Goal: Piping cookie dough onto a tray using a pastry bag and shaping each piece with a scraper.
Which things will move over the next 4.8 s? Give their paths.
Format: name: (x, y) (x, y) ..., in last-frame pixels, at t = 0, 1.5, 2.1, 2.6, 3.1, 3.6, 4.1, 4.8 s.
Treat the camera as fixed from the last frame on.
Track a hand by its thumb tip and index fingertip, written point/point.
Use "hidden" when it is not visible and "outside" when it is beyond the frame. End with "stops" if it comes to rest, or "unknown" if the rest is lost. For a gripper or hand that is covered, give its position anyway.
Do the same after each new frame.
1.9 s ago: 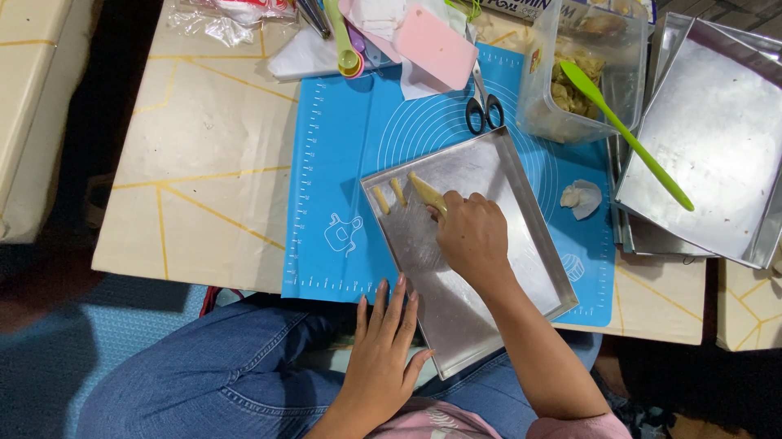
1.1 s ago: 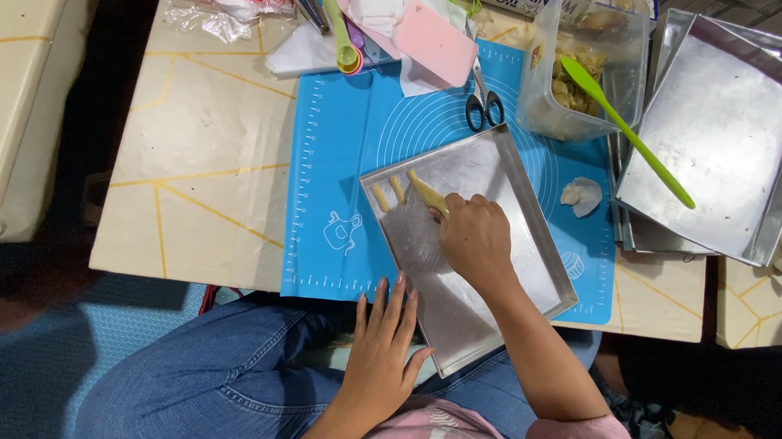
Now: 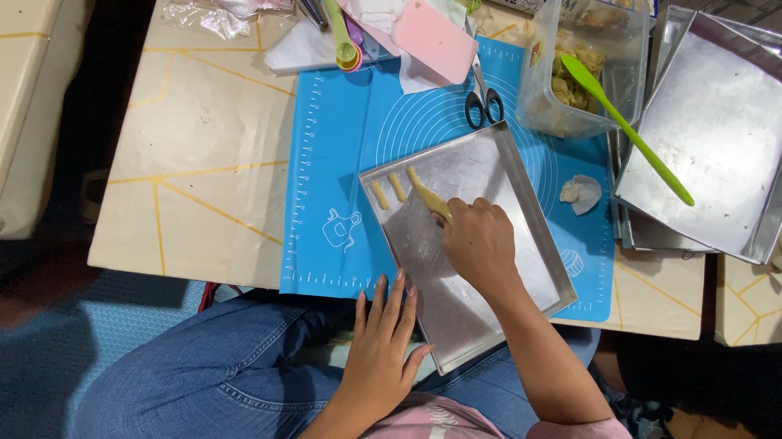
pastry bag filled with dough: (442, 209) (446, 216) (457, 217) (465, 201) (456, 188) stops
left hand: (433, 344)/(417, 289) (433, 344)/(417, 290) (432, 345)/(418, 290) (441, 352)/(431, 295) (412, 346)/(414, 353) (436, 347)/(397, 285) (437, 347)/(401, 285) (438, 347)/(409, 287)
right hand: (447, 212)/(455, 222) (446, 218)/(458, 230) (447, 222)/(465, 231) (466, 205)/(472, 200) (451, 193)/(464, 192) (451, 191)/(463, 194) (445, 191)/(461, 193) (443, 191)/(461, 195)

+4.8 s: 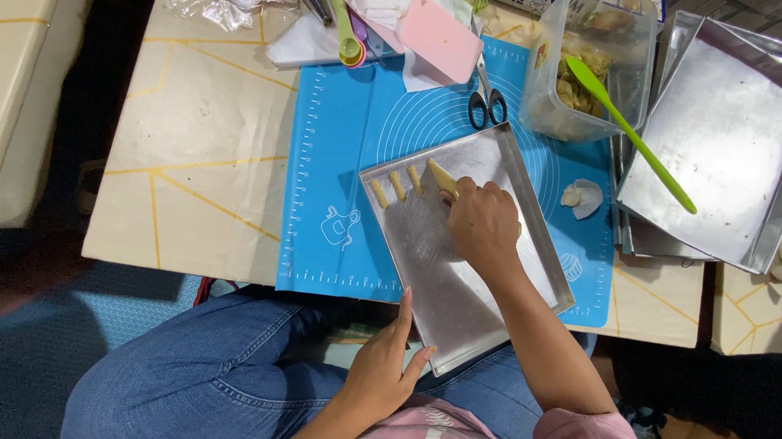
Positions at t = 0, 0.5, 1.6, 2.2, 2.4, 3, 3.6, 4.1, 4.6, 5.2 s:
pastry bag filled with dough: (451, 188) (451, 189) (454, 196) (457, 201) (457, 202) (458, 204) (459, 205) (496, 218) (503, 241) (509, 246)
left hand: (433, 349)/(407, 287) (433, 350)/(407, 287) (433, 351)/(407, 287) (434, 351)/(407, 287) (434, 350)/(407, 286) (435, 350)/(406, 286) (434, 350)/(406, 286) (426, 346)/(390, 282) (416, 322)/(380, 277) (414, 326)/(385, 279)
right hand: (444, 191)/(461, 196) (446, 192)/(463, 200) (452, 199)/(465, 206) (454, 202)/(468, 210) (452, 203)/(468, 211) (458, 208)/(469, 217) (463, 209)/(471, 221) (492, 220)/(504, 237) (502, 248)/(505, 255) (493, 251)/(492, 242)

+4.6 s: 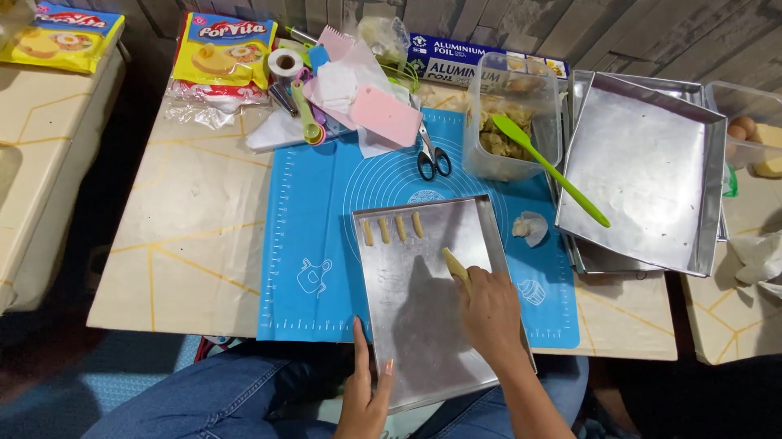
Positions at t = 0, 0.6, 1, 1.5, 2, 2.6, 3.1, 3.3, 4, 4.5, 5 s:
pastry bag filled with dough: (463, 274) (466, 277) (472, 299) (448, 246) (437, 243) (430, 237) stops
left hand: (390, 359)/(355, 321) (389, 363)/(360, 322) (391, 368)/(361, 332) (382, 382)/(362, 352) (362, 366)/(375, 386) (382, 379)/(381, 413) stops
right hand: (462, 280)/(467, 287) (451, 283)/(452, 276) (459, 293)/(454, 252) (444, 253)/(449, 252) (428, 246)/(441, 245) (430, 244)/(439, 246) (426, 245)/(437, 246) (429, 244)/(438, 247) (427, 246)/(437, 248) (425, 246)/(437, 251) (429, 250)/(439, 255)

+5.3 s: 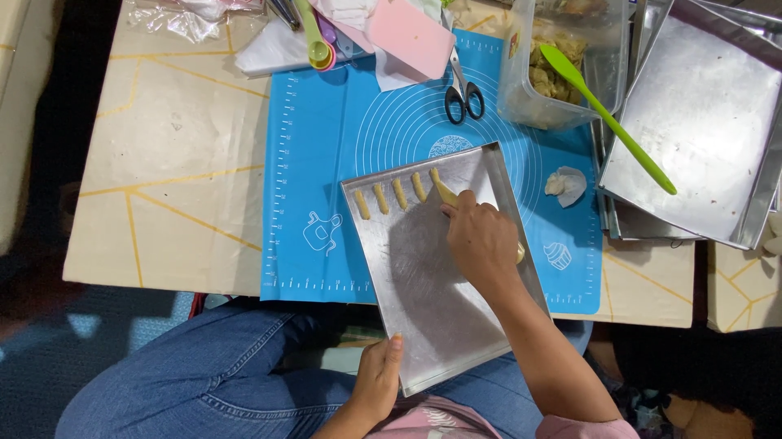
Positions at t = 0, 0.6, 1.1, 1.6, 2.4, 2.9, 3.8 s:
pastry bag filled with dough: (452, 199) (454, 204) (455, 207) (455, 208) (470, 221) (496, 246) (457, 191)
left hand: (396, 339)/(392, 370) (396, 338)/(389, 369) (396, 338)/(389, 368) (396, 337)/(392, 368) (388, 330)/(404, 334) (388, 328)/(402, 332) (382, 341)/(405, 345)
right hand: (450, 206)/(464, 214) (450, 211)/(464, 220) (448, 214)/(465, 221) (449, 215)/(466, 222) (471, 230)/(473, 230) (498, 257)/(498, 242) (468, 199)/(463, 202)

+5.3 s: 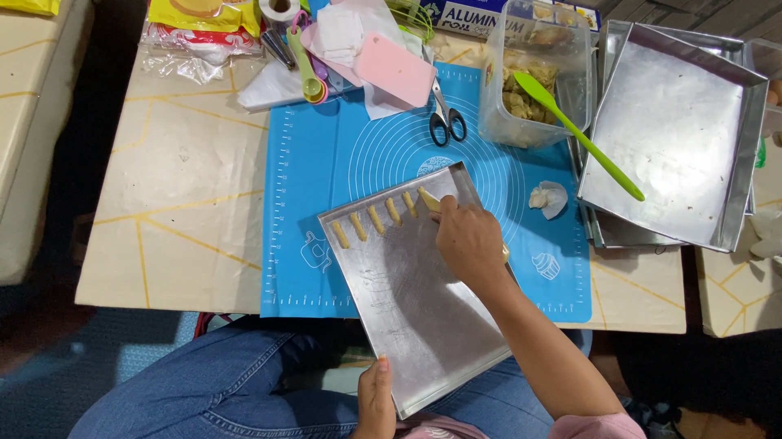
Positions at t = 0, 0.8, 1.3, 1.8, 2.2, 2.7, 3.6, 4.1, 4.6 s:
pastry bag filled with dough: (436, 206) (439, 210) (440, 213) (441, 217) (443, 219) (444, 221) (463, 231) (452, 200) (451, 198)
left hand: (382, 359)/(392, 384) (381, 359)/(396, 380) (381, 361)/(392, 384) (381, 359)/(402, 374) (382, 360)/(402, 375) (381, 359)/(405, 367) stops
right hand: (438, 213)/(446, 223) (440, 215)/(450, 226) (442, 217)/(453, 231) (440, 220)/(454, 232) (444, 222)/(456, 236) (449, 225)/(458, 241) (472, 238)/(470, 242) (454, 206)/(458, 211) (455, 206)/(457, 206)

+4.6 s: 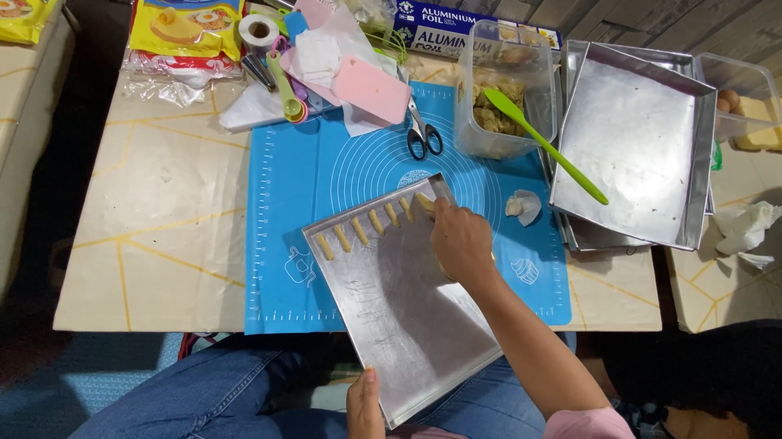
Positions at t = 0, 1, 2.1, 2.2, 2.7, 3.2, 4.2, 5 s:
pastry bag filled with dough: (431, 209) (431, 208) (434, 214) (433, 214) (435, 218) (437, 221) (439, 225) (470, 285)
left hand: (368, 369)/(392, 376) (369, 369)/(394, 379) (369, 370)/(393, 375) (369, 369)/(393, 376) (369, 370)/(390, 388) (369, 370)/(393, 381) (369, 369)/(394, 372) (369, 353)/(390, 351)
right hand: (435, 217)/(438, 216) (439, 216)/(440, 215) (446, 222)/(441, 221) (446, 223)/(441, 220) (446, 227)/(444, 226) (445, 231)/(445, 231) (451, 234)/(449, 239) (485, 284)/(461, 273)

